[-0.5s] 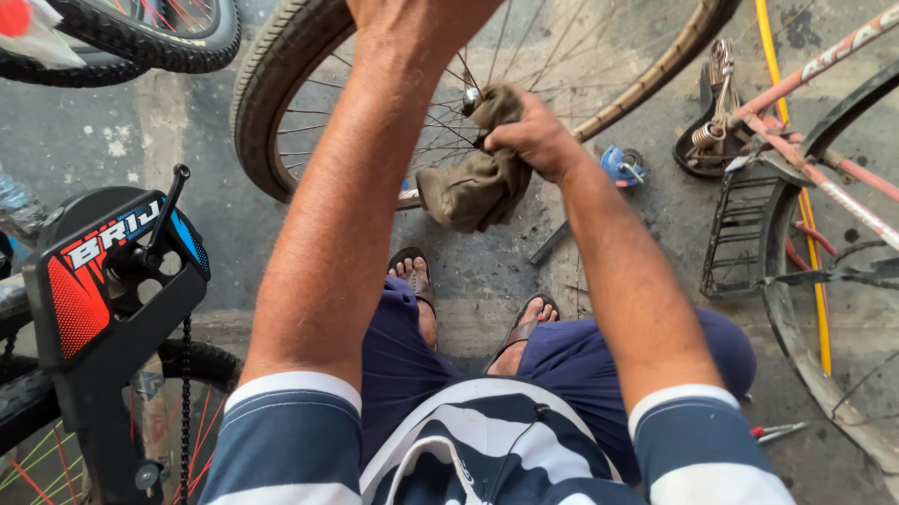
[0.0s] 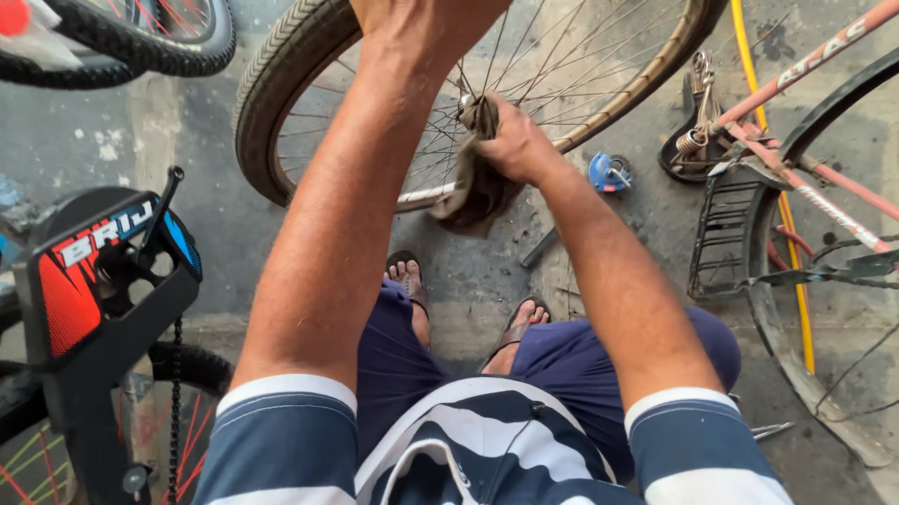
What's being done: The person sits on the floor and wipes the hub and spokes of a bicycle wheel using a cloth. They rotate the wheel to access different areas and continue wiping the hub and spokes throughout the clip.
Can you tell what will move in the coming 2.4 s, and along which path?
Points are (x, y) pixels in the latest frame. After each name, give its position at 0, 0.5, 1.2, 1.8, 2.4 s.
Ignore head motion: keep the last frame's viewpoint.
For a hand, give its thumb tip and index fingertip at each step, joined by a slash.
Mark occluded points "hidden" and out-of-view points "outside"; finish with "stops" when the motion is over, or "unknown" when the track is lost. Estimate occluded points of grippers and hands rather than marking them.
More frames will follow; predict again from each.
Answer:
bicycle wheel with worn tire: hidden (475, 63) (454, 86) (443, 82) (460, 89)
olive-brown cloth: (475, 175) (485, 175) (476, 195) (474, 198) (517, 254)
right hand: (469, 140)/(472, 102) (489, 157)/(475, 132) (471, 165)/(477, 117) (454, 174)/(477, 122) (499, 229)/(500, 199)

